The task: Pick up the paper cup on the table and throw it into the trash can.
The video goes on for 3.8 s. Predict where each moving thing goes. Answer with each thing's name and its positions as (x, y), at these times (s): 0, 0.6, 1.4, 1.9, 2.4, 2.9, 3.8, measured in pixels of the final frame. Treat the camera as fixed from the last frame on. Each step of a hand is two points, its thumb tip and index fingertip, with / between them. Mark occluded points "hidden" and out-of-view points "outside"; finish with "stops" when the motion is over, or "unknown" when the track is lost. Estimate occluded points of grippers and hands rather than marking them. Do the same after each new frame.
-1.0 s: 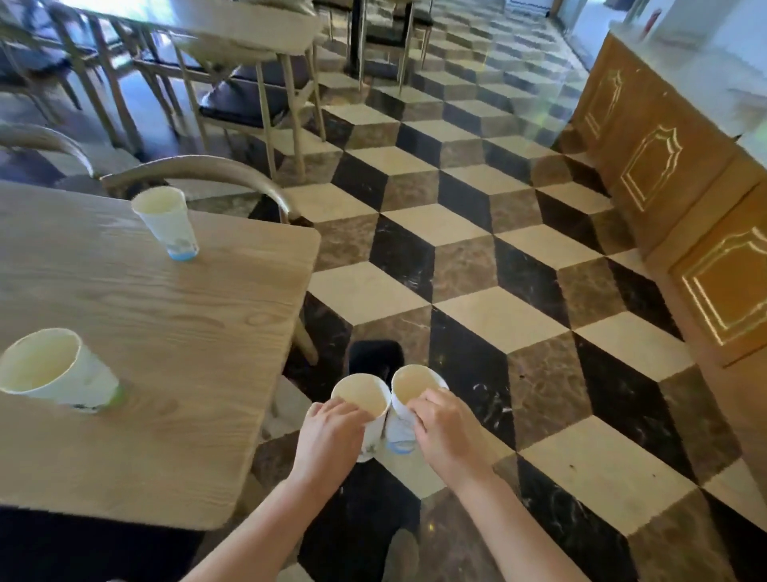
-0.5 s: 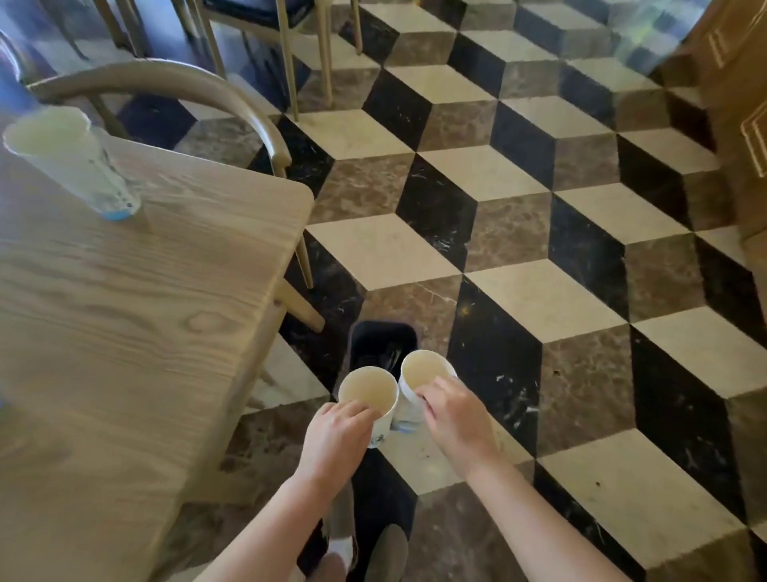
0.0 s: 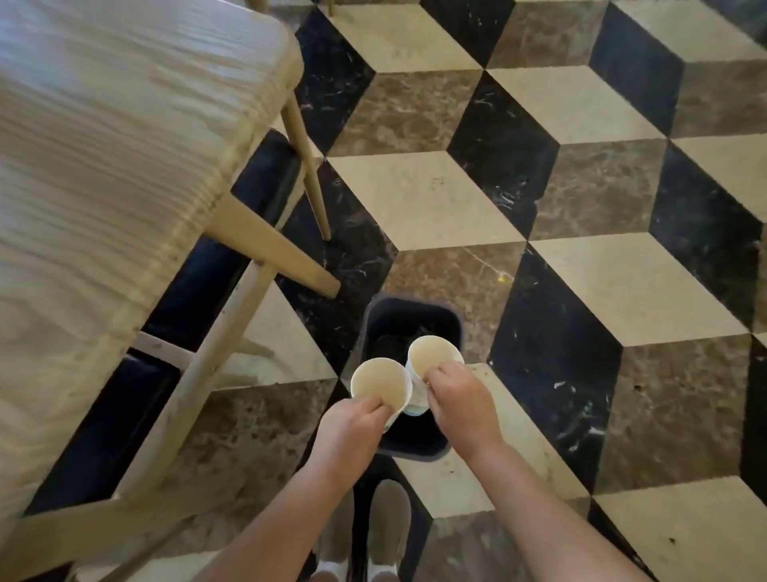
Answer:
white paper cup: (381, 388) (392, 411) stops
white paper cup with blue base: (429, 367) (411, 372) stops
white paper cup with green base: outside outside outside hidden outside hidden (380, 376)
white paper cup with blue base: outside outside outside outside outside outside (492, 425)
left hand: (369, 443)/(379, 426) (390, 412)/(387, 376) unknown
right hand: (438, 401)/(438, 401) (410, 381)/(418, 359) unknown

